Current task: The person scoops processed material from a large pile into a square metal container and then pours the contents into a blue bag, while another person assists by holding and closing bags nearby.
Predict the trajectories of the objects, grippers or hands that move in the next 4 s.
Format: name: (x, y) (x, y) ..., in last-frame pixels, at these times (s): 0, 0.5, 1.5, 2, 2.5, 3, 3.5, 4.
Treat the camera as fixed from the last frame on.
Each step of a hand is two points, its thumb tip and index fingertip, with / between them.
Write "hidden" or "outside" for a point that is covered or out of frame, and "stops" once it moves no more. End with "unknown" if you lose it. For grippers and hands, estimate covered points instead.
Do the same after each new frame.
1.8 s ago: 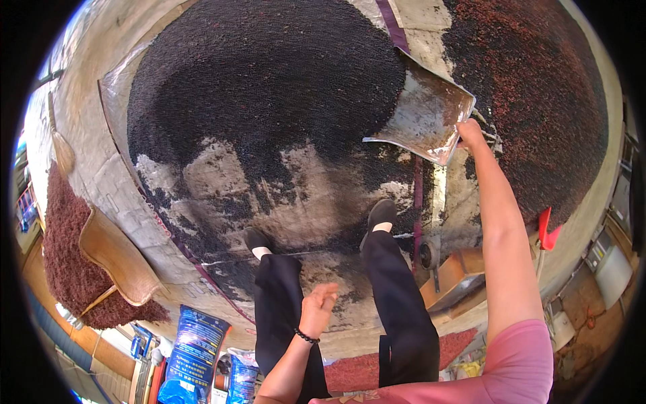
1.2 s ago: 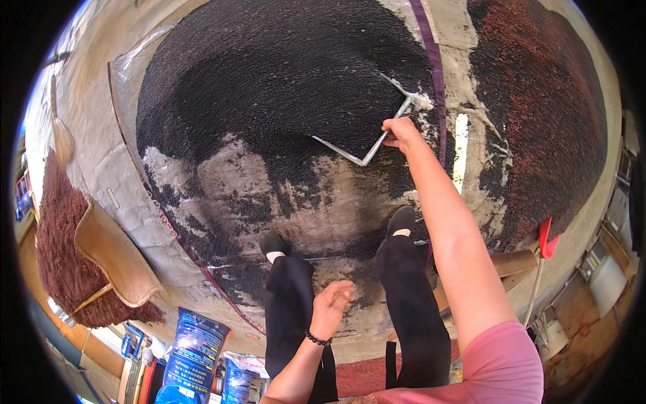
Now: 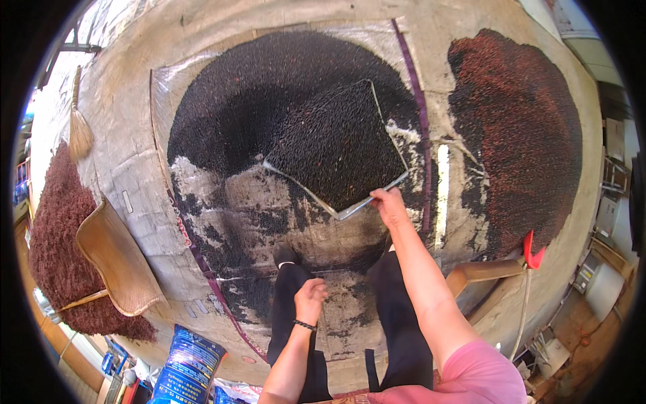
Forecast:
square metal scoop: (338, 149) (331, 173) (297, 376) outside outside outside outside outside
left hand: (320, 289)/(324, 282) (261, 359)/(264, 354) outside outside outside outside outside outside
right hand: (375, 192)/(375, 185) (391, 236)/(385, 228) (405, 391)/(407, 393) outside outside outside outside outside

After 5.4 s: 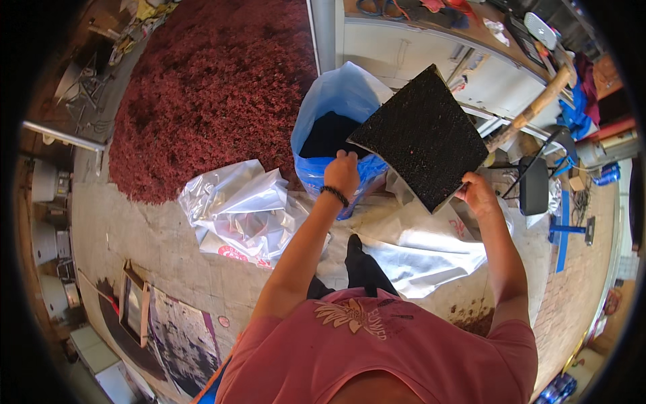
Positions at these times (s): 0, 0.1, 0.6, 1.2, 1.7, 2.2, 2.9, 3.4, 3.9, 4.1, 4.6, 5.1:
square metal scoop: (424, 139) (418, 129) (383, 130) (410, 96) (338, 161) (213, 251) (158, 274) (142, 306) (145, 349) (150, 365) (157, 376) (178, 374)
left hand: (351, 165)/(352, 162) (353, 173)/(354, 172) (360, 190)/(360, 188) (372, 208)/(366, 199) (285, 375)/(285, 373) (284, 366)/(284, 364) (243, 359)/(247, 357) (203, 360)/(204, 358) (220, 371)/(223, 371) (228, 378)/(231, 378) outside/(205, 403) (181, 390)/(181, 389)
right hand: (464, 176)/(459, 172) (462, 162)/(458, 160) (411, 117)/(420, 123) (440, 81)/(455, 90) (398, 181)/(395, 181) (225, 243)/(230, 243) (157, 263)/(161, 262) (138, 297)/(140, 295) (138, 340)/(139, 339) (143, 357)/(143, 356) (151, 370)/(151, 369) (173, 369)/(174, 368)

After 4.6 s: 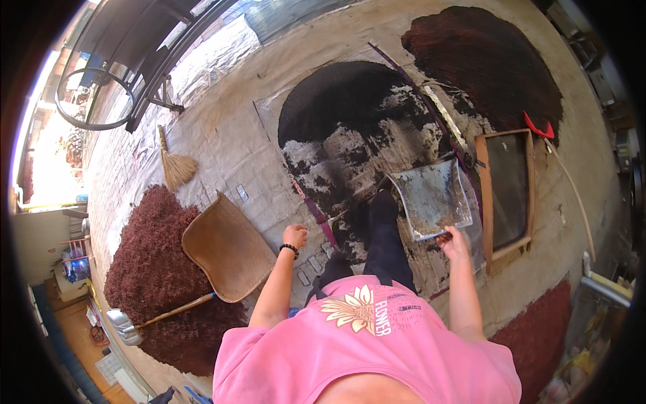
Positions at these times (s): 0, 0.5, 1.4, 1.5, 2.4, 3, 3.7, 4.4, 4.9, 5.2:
square metal scoop: (431, 200) (395, 149) (358, 122) (357, 122) (354, 113) (354, 107) (370, 94) (386, 89) (449, 187) (462, 294)
left hand: (303, 234)/(306, 232) (367, 183)/(368, 182) (365, 142)/(366, 140) (366, 140)/(367, 138) (367, 139)/(368, 137) (374, 146)/(374, 144) (336, 163)/(339, 164) (296, 116)/(298, 119) (364, 116)/(366, 118) (423, 177)/(419, 179)
right hand: (448, 227)/(447, 229) (408, 166)/(408, 166) (365, 129)/(366, 130) (365, 128)/(365, 129) (365, 127)/(364, 128) (369, 124)/(368, 125) (393, 118)/(391, 120) (391, 123)/(389, 127) (415, 221)/(412, 218) (424, 308)/(421, 306)

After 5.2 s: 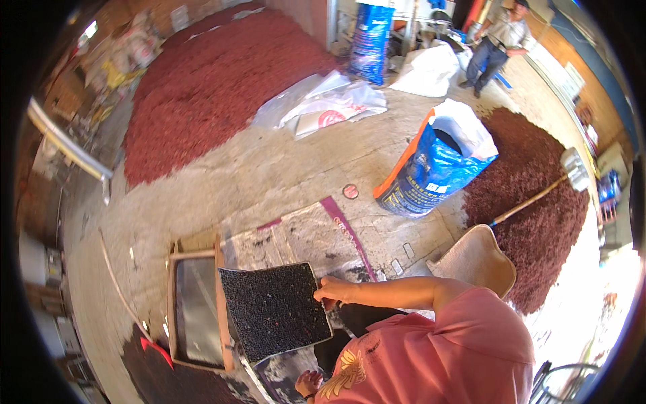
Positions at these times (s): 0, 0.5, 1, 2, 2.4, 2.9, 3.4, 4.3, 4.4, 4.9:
square metal scoop: (276, 310) (287, 177) (330, 100) (373, 37) (385, 24) (394, 17) (386, 12) (378, 11) (377, 11) (383, 6)
left hand: (306, 375)/(308, 371) (250, 283)/(251, 284) (260, 178)/(262, 180) (318, 83)/(319, 87) (345, 65)/(346, 69) (370, 22)/(370, 19) (380, 18)/(380, 17) (384, 18)/(384, 18) (384, 18)/(384, 18) (384, 13)/(381, 11)
right hand: (317, 299)/(319, 299) (328, 190)/(327, 191) (361, 115)/(356, 118) (393, 46)/(390, 46) (403, 30)/(399, 32) (412, 21)/(410, 22) (404, 13)/(402, 14) (380, 8)/(381, 8) (379, 8)/(380, 7) (388, 0)/(388, 1)

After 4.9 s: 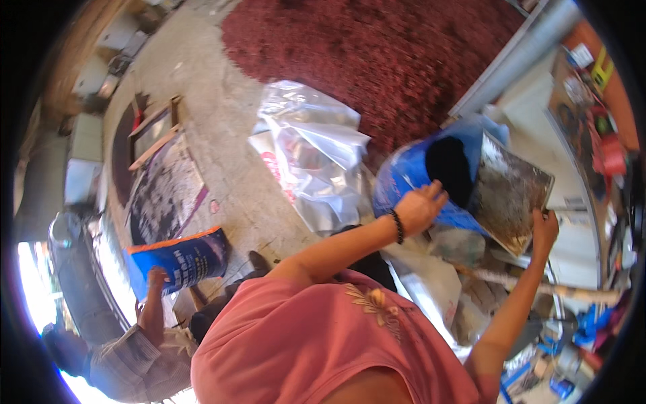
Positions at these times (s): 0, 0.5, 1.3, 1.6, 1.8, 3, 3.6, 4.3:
square metal scoop: (510, 194) (534, 196) (291, 126) (239, 129) (202, 137) (134, 194) (125, 237) (137, 255)
left hand: (430, 205)/(440, 194) (329, 242)/(329, 241) (257, 267)/(259, 265) (252, 263)/(254, 261) (227, 256)/(230, 254) (148, 237)/(150, 236) (160, 288)/(160, 287) (144, 316)/(145, 315)
right hand: (534, 208)/(539, 208) (543, 246)/(537, 238) (318, 136)/(322, 143) (254, 126)/(260, 129) (212, 127)/(217, 130) (132, 182)/(136, 183) (123, 229)/(127, 232) (134, 253)/(139, 254)

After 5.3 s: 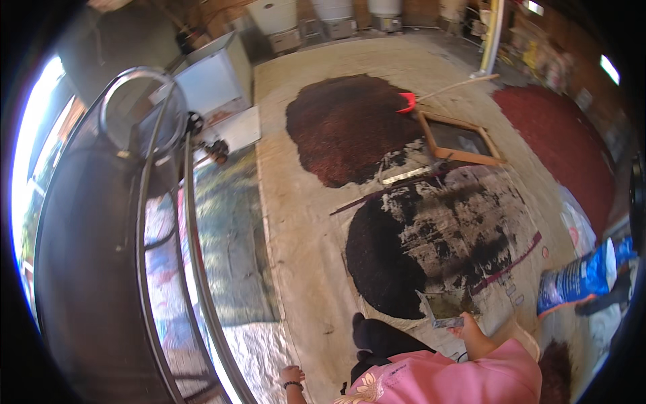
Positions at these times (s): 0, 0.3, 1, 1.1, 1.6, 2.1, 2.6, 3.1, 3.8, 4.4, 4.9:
square metal scoop: (449, 307) (425, 309) (376, 306) (365, 299) (331, 284) (330, 286) (338, 283) (364, 275) (375, 265) (393, 257) (397, 257)
left hand: (298, 367)/(300, 365) (304, 312)/(306, 313) (319, 232)/(313, 234) (315, 231)/(314, 235) (319, 254)/(319, 255) (329, 268)/(329, 270) (338, 263)/(339, 265) (342, 262)/(343, 265) (344, 262)/(346, 265) (344, 267)/(345, 270) (324, 244)/(324, 246)
right hand: (461, 314)/(454, 319) (431, 322)/(424, 323) (363, 317)/(358, 314) (350, 309)/(344, 307) (319, 288)/(316, 288) (316, 289)/(314, 288) (328, 285)/(329, 285) (359, 277)/(358, 279) (365, 275)/(365, 277) (378, 273)/(380, 273) (379, 277)/(378, 278)

